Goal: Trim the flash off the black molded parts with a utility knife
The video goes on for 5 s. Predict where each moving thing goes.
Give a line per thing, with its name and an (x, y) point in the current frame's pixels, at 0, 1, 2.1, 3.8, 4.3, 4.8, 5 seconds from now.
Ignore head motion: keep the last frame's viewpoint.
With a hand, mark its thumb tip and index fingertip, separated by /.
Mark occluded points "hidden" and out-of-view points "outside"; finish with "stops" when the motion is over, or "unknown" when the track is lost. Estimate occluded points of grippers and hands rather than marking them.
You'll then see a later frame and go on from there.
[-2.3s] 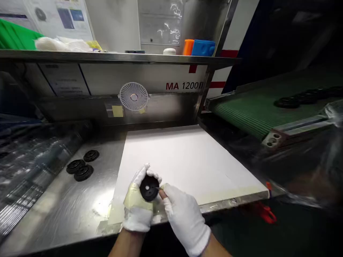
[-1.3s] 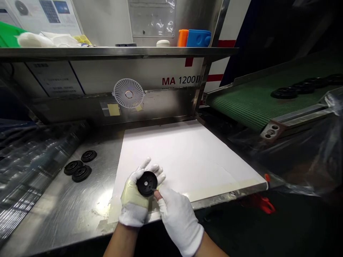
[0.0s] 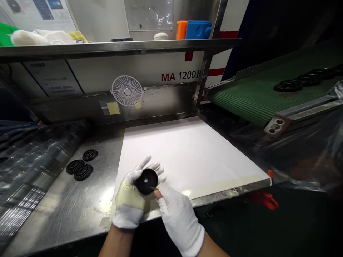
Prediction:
utility knife: (155, 189) (151, 191) (156, 189) hidden hidden (258, 205) (216, 190)
black round molded part: (146, 181) (146, 179) (144, 184) (180, 169) (186, 174) (168, 180) (159, 193)
left hand: (144, 170)/(149, 158) (141, 164)/(141, 157) (142, 165)/(143, 158) (170, 149)/(170, 146) (177, 162)/(183, 147) (164, 168)/(169, 168) (152, 175)/(163, 172)

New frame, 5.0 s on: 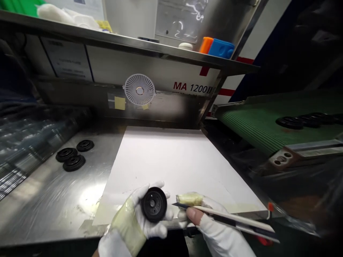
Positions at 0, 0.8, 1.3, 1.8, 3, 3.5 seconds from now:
utility knife: (222, 217) (195, 211) (197, 210) (199, 213) (193, 207) (192, 215)
black round molded part: (154, 204) (149, 212) (150, 213) (152, 209) (152, 206) hidden
left hand: (150, 183)/(161, 182) (143, 186)/(154, 228) (143, 187)/(158, 224) (146, 184)/(160, 220) (156, 205)/(155, 195) unknown
right hand: (184, 205)/(181, 201) (159, 201)/(161, 225) (163, 202)/(165, 233) (162, 202)/(168, 210) (171, 196)/(174, 202) (170, 202)/(174, 205)

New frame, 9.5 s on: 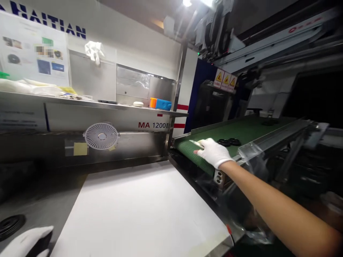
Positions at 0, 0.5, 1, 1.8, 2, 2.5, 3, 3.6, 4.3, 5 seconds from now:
utility knife: (197, 144) hidden hidden outside outside outside outside outside outside outside

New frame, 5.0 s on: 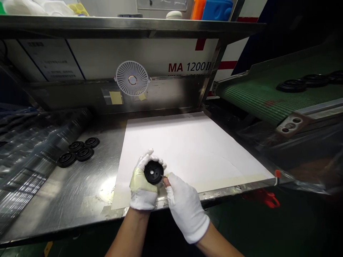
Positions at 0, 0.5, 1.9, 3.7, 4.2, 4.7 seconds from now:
utility knife: (163, 176) (164, 176) (162, 180) hidden (280, 76) (217, 107)
black round molded part: (153, 172) (153, 176) (148, 173) (148, 175) (115, 170) (77, 164)
black round molded part: (292, 86) (292, 86) (292, 86) (292, 86) (287, 82) (215, 118)
left hand: (150, 155)/(151, 150) (149, 159)/(152, 153) (142, 157)/(143, 152) (142, 152)/(146, 151) unknown
right hand: (167, 179)/(165, 187) (167, 180)/(165, 186) (165, 183)/(164, 194) unknown

